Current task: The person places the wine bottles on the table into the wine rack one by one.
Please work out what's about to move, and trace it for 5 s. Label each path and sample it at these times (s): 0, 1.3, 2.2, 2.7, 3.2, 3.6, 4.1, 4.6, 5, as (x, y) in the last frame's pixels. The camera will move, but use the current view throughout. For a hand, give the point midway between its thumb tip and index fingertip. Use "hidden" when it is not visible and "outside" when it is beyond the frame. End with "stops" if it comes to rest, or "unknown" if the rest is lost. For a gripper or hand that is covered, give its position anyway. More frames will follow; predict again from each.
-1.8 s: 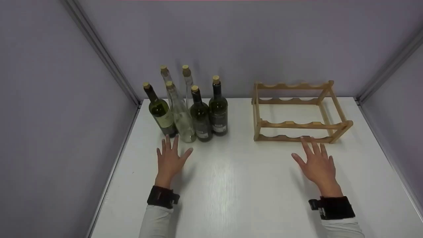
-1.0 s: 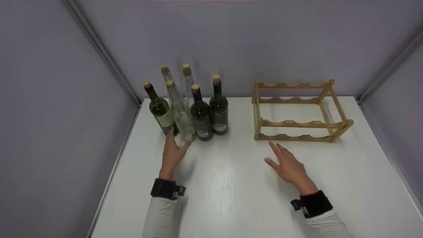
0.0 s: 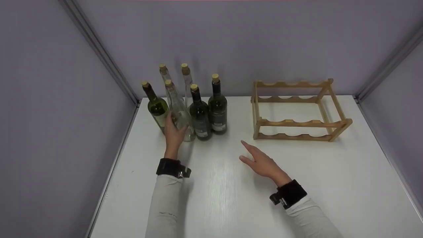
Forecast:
clear glass wine bottle: (181, 118) (183, 128) (201, 142) (205, 151) (212, 155) (218, 158) (225, 158) (249, 154) (265, 153)
left hand: (179, 117) (184, 127) (205, 141) (213, 152) (221, 157) (226, 159) (232, 161) (226, 156) (230, 160)
right hand: (240, 149) (236, 147) (250, 133) (238, 156) (239, 163) (245, 166) (254, 167) (278, 168) (296, 168)

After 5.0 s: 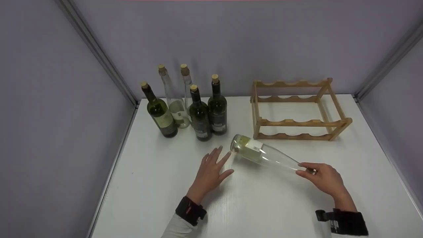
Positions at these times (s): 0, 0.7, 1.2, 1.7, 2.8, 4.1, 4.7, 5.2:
clear glass wine bottle: (266, 153) (299, 153) (316, 151) (333, 151) (332, 146) (314, 119) (312, 112) (313, 113)
left hand: (231, 161) (242, 167) unknown
right hand: (297, 168) (332, 173) (351, 175) (369, 179) (357, 174) (323, 144) (318, 137) (317, 138)

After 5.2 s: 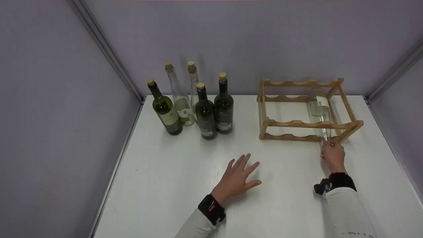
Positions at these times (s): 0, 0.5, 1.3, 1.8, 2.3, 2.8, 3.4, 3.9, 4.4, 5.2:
right hand: (325, 140) (328, 148) (328, 152) (327, 152) (327, 150) (327, 149) (330, 147) (310, 149) (284, 153) (253, 151)

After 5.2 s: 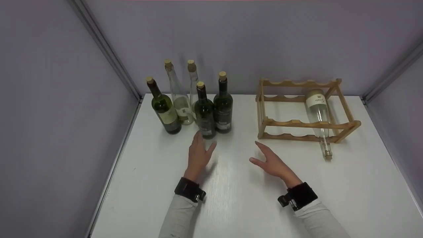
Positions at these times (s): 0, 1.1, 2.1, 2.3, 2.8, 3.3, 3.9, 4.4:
dark green wine bottle with gray label: (205, 115) (205, 115) (209, 123) (214, 124) (222, 135) (221, 138) (227, 144) (234, 149)
left hand: (207, 136) (204, 116) (209, 123) (211, 125) (219, 135) (221, 137) (227, 144) (230, 149)
right hand: (252, 150) (239, 142) (238, 140) (238, 140) (244, 141) (243, 151) (247, 158) (256, 164)

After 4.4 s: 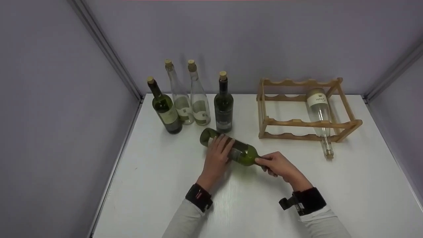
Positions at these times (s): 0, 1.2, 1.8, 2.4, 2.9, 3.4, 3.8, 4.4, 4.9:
dark green wine bottle with gray label: (235, 149) (268, 151) (293, 154) (315, 155) (322, 151) (308, 142) (305, 139) (303, 135) (300, 125)
left hand: (231, 148) (232, 152) (238, 156) unknown
right hand: (256, 164) (293, 170) (318, 175) (338, 180) (340, 178) (320, 167) (313, 164) (305, 162) (302, 152)

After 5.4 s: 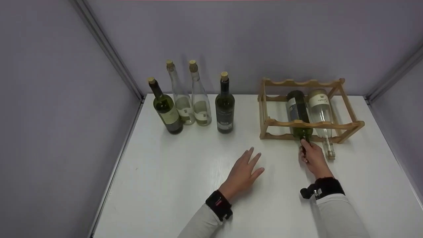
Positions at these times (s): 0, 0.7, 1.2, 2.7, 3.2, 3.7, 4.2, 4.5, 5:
right hand: (300, 143) (298, 140) (297, 143) (297, 143) (298, 144) (301, 143) (304, 141) (297, 142) (281, 146)

